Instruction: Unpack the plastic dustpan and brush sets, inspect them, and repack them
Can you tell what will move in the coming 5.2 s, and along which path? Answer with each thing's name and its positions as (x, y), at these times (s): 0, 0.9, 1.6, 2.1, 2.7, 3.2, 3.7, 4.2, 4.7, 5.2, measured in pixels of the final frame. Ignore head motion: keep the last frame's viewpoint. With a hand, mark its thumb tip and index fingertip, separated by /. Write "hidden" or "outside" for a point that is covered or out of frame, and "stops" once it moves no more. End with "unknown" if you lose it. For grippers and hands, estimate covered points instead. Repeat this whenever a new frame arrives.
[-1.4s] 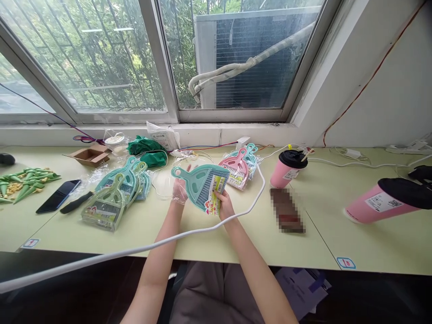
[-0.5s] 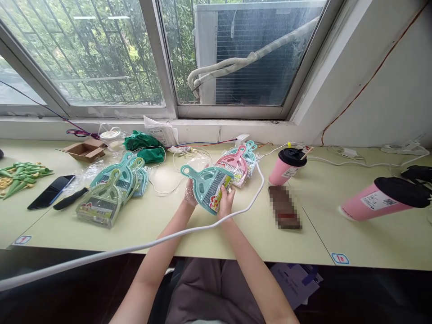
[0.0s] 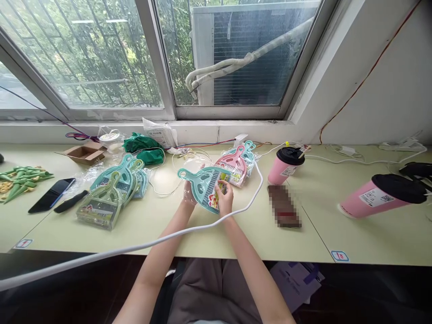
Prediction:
teal dustpan and brush set: (208, 187) (204, 184) (201, 185) (198, 189) (200, 188) (218, 178) (228, 176) (228, 174) (202, 187) (205, 189)
clear plastic bag: (194, 184) (191, 183) (191, 182) (184, 188) (191, 186) (214, 173) (225, 172) (225, 170) (196, 187) (199, 189)
left hand: (194, 172)/(203, 165) (189, 173)/(200, 169) (193, 176)/(204, 171) (165, 167)/(186, 160) (192, 174)/(205, 168) (197, 170)/(202, 163) (213, 178)/(210, 167) (220, 198)/(228, 180) (182, 169)/(198, 161) unknown
right hand: (217, 184)/(218, 182) (208, 188)/(214, 176) (204, 187)/(212, 173) (202, 193)/(208, 177) (203, 188)/(213, 175) (220, 181)/(233, 175) (230, 180)/(243, 176) (230, 178)/(245, 171) (208, 189)/(216, 173) (216, 183)/(216, 177)

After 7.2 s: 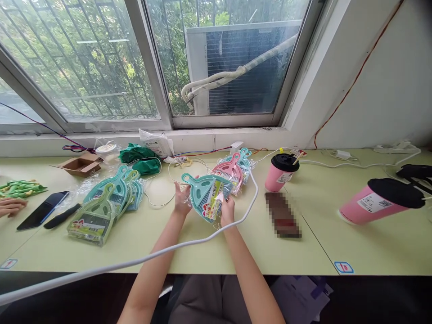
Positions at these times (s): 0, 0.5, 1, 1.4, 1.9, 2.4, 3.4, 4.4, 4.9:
teal dustpan and brush set: (208, 195) (213, 197) (212, 195) (210, 193) (210, 193) (213, 195) (205, 182) (211, 193) (211, 191)
clear plastic bag: (207, 195) (213, 197) (212, 195) (210, 193) (210, 193) (213, 195) (206, 182) (211, 193) (211, 191)
left hand: (180, 179)/(199, 181) (204, 193)/(205, 191) (203, 193)/(202, 191) (202, 192)/(201, 190) (202, 193)/(202, 190) (204, 195)/(205, 189) (197, 187)/(196, 186) unknown
right hand: (220, 191)/(219, 192) (227, 192)/(226, 190) (225, 192)/(228, 188) (225, 191)/(226, 192) (221, 191)/(223, 193) (227, 191)/(226, 193) (227, 189)/(228, 186) (219, 196)/(231, 188) (231, 188)/(235, 186)

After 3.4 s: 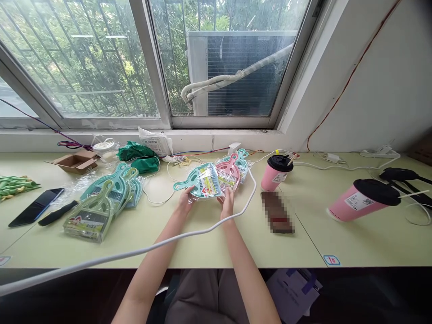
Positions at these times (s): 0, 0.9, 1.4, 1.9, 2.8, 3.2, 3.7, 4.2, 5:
teal dustpan and brush set: (204, 181) (210, 192) (209, 190) (209, 183) (204, 208) (202, 205) (205, 203) (206, 208) (206, 211)
clear plastic bag: (205, 181) (210, 192) (209, 190) (209, 183) (204, 207) (202, 205) (205, 203) (206, 208) (206, 211)
right hand: (225, 187)/(226, 185) (217, 194)/(229, 187) (229, 186)/(232, 185) (219, 191)/(226, 183) (223, 190)/(221, 189) (221, 191)/(222, 184) (224, 193)/(226, 184) (223, 194)/(223, 189) (221, 195)/(228, 192)

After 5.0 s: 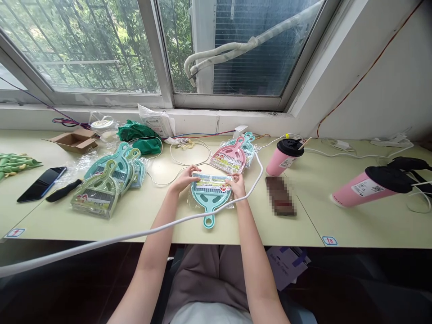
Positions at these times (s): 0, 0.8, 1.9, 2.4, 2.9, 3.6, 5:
teal dustpan and brush set: (211, 193) (202, 187) (234, 162) (226, 161) stops
clear plastic bag: (211, 193) (202, 187) (234, 162) (226, 161) stops
light green dustpan: (97, 193) (97, 193) (97, 193) (97, 193) (97, 193) (91, 192) (212, 173)
green brush with gray bristles: (97, 195) (97, 195) (97, 195) (97, 195) (97, 195) (91, 192) (212, 174)
clear plastic bag: (95, 198) (95, 198) (95, 198) (95, 198) (95, 198) (89, 195) (211, 176)
colorful paper label card: (91, 203) (91, 203) (91, 203) (91, 203) (91, 203) (84, 204) (205, 184)
left hand: (200, 180)/(197, 172) (191, 165)/(188, 157) unknown
right hand: (226, 178)/(232, 176) (222, 179)/(221, 174) (228, 171)/(230, 168) (211, 177)/(207, 178) (207, 185)/(204, 184) (209, 183)/(206, 182) (213, 185)/(210, 182)

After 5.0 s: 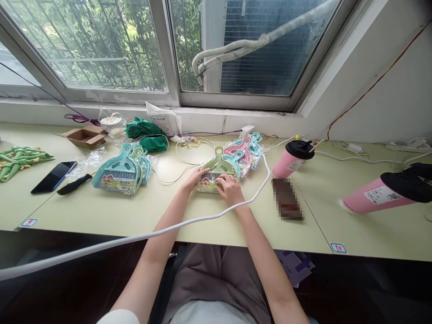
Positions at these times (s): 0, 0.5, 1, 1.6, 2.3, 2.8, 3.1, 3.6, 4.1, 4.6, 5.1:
light green dustpan: (217, 172) (214, 170) (213, 170) (211, 169) (205, 163) (217, 166) (212, 166) (221, 164) (202, 158) (215, 161) (216, 163)
green brush with gray bristles: (217, 174) (214, 172) (213, 171) (211, 171) (206, 164) (217, 168) (212, 167) (222, 166) (202, 159) (216, 162) (216, 163)
clear plastic bag: (216, 176) (214, 175) (213, 174) (211, 174) (206, 167) (217, 170) (212, 170) (222, 167) (203, 162) (216, 164) (216, 166)
colorful paper label card: (210, 183) (211, 181) (212, 181) (209, 179) (208, 172) (219, 175) (214, 175) (223, 172) (207, 166) (221, 168) (221, 171)
left hand: (211, 169)/(212, 169) (208, 167)/(208, 167) (206, 166)/(207, 165) (204, 165)/(204, 164) (196, 162)/(195, 163) (207, 164)/(206, 165) (200, 162)/(199, 164) (209, 164)/(208, 165) (190, 158)/(190, 158) (202, 162)/(202, 160) (202, 163)/(201, 160)
right hand: (218, 185)/(215, 182) (223, 181)/(223, 181) (227, 179)/(224, 175) (230, 178)/(227, 179) (223, 179)/(221, 175) (214, 184)/(212, 184) (212, 186)/(212, 189) (213, 185)/(210, 184) (214, 186)/(210, 183) (224, 174)/(221, 180) (221, 174)/(222, 177)

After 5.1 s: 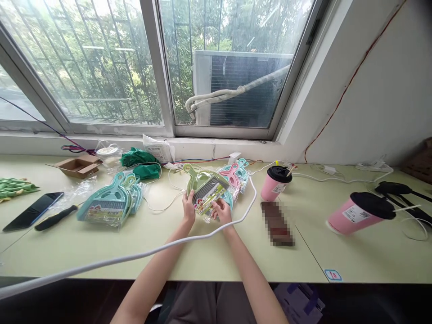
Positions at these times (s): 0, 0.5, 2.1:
light green dustpan: (206, 190) (215, 190) (197, 207)
green brush with gray bristles: (207, 190) (216, 191) (199, 207)
clear plastic bag: (207, 193) (215, 193) (182, 200)
colorful paper label card: (211, 197) (220, 197) (209, 210)
right hand: (212, 200)/(213, 204) (218, 198)/(221, 199) (209, 210)/(212, 206)

